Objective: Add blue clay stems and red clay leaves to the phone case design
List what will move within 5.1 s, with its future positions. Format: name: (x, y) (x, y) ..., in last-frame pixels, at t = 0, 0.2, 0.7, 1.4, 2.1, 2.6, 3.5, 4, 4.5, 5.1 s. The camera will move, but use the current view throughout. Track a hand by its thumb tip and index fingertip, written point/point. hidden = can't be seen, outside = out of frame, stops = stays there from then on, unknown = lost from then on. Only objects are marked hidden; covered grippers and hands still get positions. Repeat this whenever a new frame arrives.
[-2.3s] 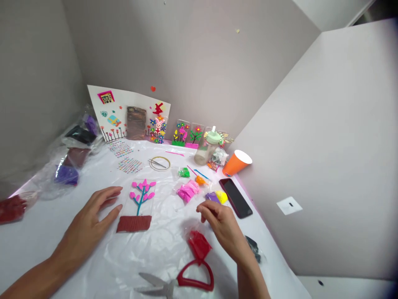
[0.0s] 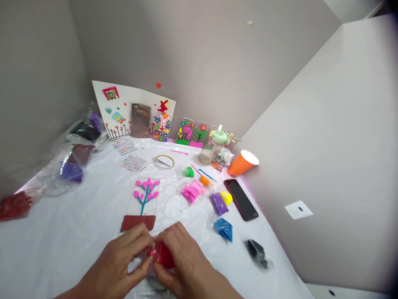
bag of red clay: (162, 254) (161, 256) (164, 253) (173, 245) (187, 249) stops
bag of blue clay: (223, 229) (223, 229) (223, 229) (223, 229) (215, 225) (175, 248) (168, 252) (165, 261) (191, 233) (175, 244)
lump of blue clay: hidden hidden hidden hidden hidden hidden hidden (149, 271) (140, 237) (138, 244)
left hand: (151, 253)/(153, 254) (152, 253)/(152, 259) (152, 253)/(161, 253) (157, 262)/(166, 242) (153, 250)/(156, 244) (156, 247)/(157, 245) (156, 256)/(163, 242) (147, 274)/(144, 275) (141, 222)/(145, 235) (154, 244)/(155, 242)
right hand: (157, 267)/(154, 255) (158, 265)/(154, 257) (152, 272)/(154, 247) (162, 259)/(160, 229) (215, 234)/(209, 217) (171, 256)/(164, 235) (164, 262)/(157, 247) (159, 269)/(154, 262) (188, 235)/(183, 222) (171, 249)/(167, 235)

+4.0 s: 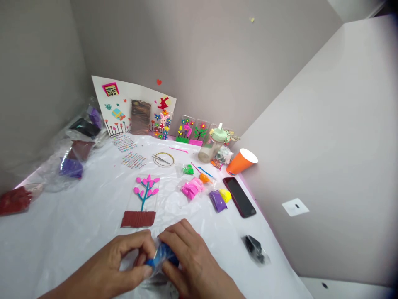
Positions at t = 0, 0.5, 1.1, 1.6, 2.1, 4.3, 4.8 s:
bag of blue clay: (165, 253) (191, 227) (176, 238) (168, 249) (201, 212) (210, 208) (210, 208)
lump of blue clay: (150, 264) (141, 231) (139, 238) (152, 246) hidden hidden hidden
left hand: (147, 267)/(145, 268) (141, 217)/(145, 229) (155, 238)/(156, 236) (151, 249)/(158, 251) unknown
right hand: (160, 262)/(154, 255) (188, 230)/(184, 217) (171, 244)/(167, 230) (157, 263)/(157, 234) (199, 215)/(194, 207) unknown

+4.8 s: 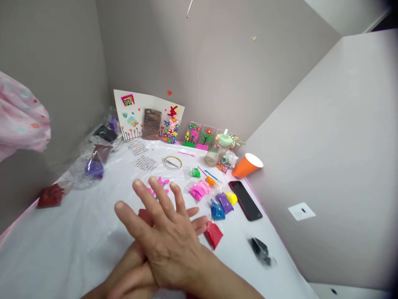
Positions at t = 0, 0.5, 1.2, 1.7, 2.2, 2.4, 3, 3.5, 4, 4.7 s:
lump of blue clay: hidden (170, 231) (166, 222) (165, 224) (164, 222) (164, 223) (167, 219) (169, 220) (181, 207) (172, 215)
right hand: (109, 273)/(98, 228) (153, 236)/(165, 192) (162, 227)/(163, 220) (161, 228)/(159, 223) (164, 228)/(158, 220) (161, 233)/(157, 223) (169, 224)/(169, 221) (167, 223)/(164, 220) (182, 199)/(176, 211) (174, 209)/(170, 215)

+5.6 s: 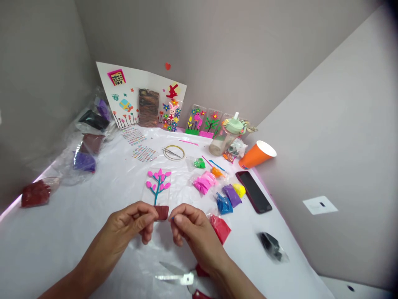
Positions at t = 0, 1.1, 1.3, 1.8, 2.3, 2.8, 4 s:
lump of blue clay: (173, 220) (173, 223) (171, 220) (178, 225) (184, 229) (186, 235) (188, 229)
tiny piece of blue clay: hidden (149, 217) (155, 216) (157, 217) (161, 223) stops
left hand: (154, 212)/(153, 221) (151, 206)/(146, 232) (159, 214)/(158, 216) (159, 216)/(157, 219) (163, 222)/(163, 225) stops
right hand: (173, 215)/(169, 221) (172, 215)/(169, 221) (166, 224)/(166, 216) (168, 217)/(171, 222) (157, 231)/(159, 223) (164, 229)/(160, 225) (164, 225)/(164, 229)

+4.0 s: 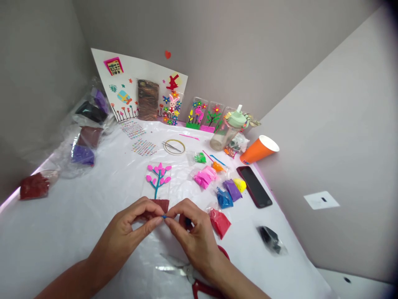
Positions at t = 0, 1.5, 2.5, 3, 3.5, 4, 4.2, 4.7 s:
tiny piece of blue clay: (164, 216) (164, 214) (145, 194) (146, 196) (148, 194) (149, 194) (149, 195) (152, 193)
left hand: (163, 217)/(162, 221) (162, 212)/(162, 215) (145, 192)/(145, 193) (148, 192)/(152, 193) (149, 189)/(152, 191) (150, 190)/(153, 191) (152, 189)/(153, 191) (153, 191)/(154, 191)
right hand: (164, 218)/(164, 222) (167, 216)/(165, 219) (170, 209)/(165, 212) (169, 211)/(165, 217) stops

